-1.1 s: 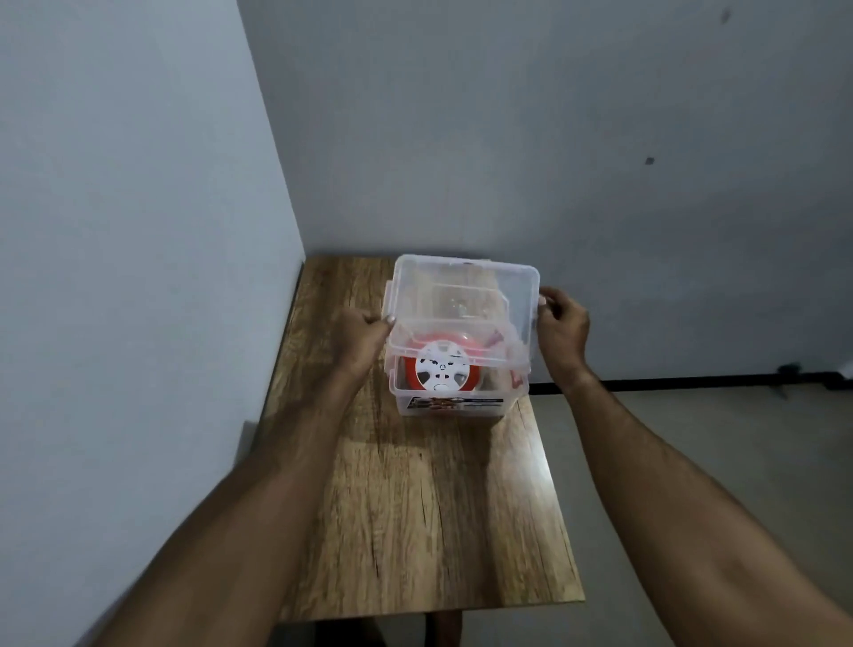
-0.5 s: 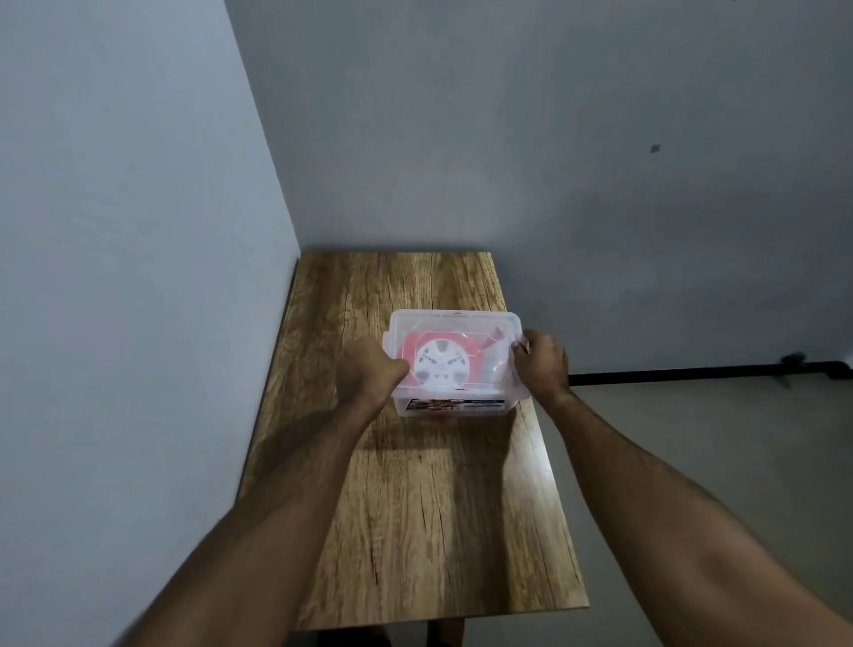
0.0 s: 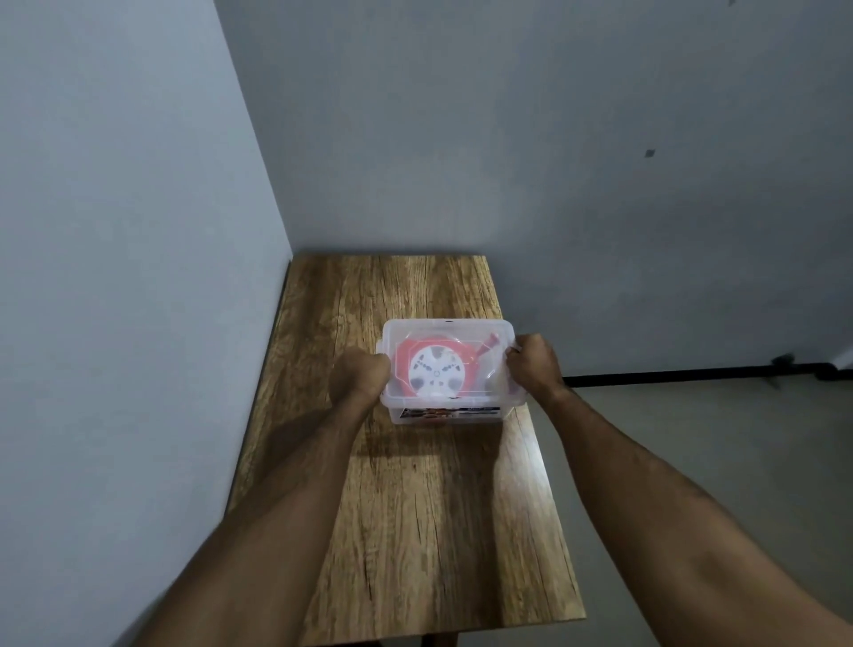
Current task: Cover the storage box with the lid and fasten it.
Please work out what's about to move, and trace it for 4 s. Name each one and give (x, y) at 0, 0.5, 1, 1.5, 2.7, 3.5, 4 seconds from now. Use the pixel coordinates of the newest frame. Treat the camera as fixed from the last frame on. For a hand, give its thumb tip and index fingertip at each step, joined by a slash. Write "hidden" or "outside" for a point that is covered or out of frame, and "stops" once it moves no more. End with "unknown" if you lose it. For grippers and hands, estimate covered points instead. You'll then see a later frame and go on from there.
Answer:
clear plastic lid: (448, 360) (442, 360) (441, 361) (440, 361) (439, 359) (437, 357) (421, 311)
clear storage box with red latches: (448, 383) (448, 383) (441, 378) (439, 377) (439, 377) (437, 373) (421, 330)
left hand: (384, 360)/(381, 371) (441, 364)/(412, 332) (438, 371)/(410, 342) (434, 367)/(410, 337) (413, 350)/(380, 313) (405, 351)/(381, 337) (391, 303)/(367, 291)
right hand: (516, 350)/(512, 358) (496, 348)/(498, 352) (498, 346)/(506, 355) (441, 373)/(455, 348) (446, 359)/(452, 341) (466, 350)/(499, 321) (447, 304)/(477, 284)

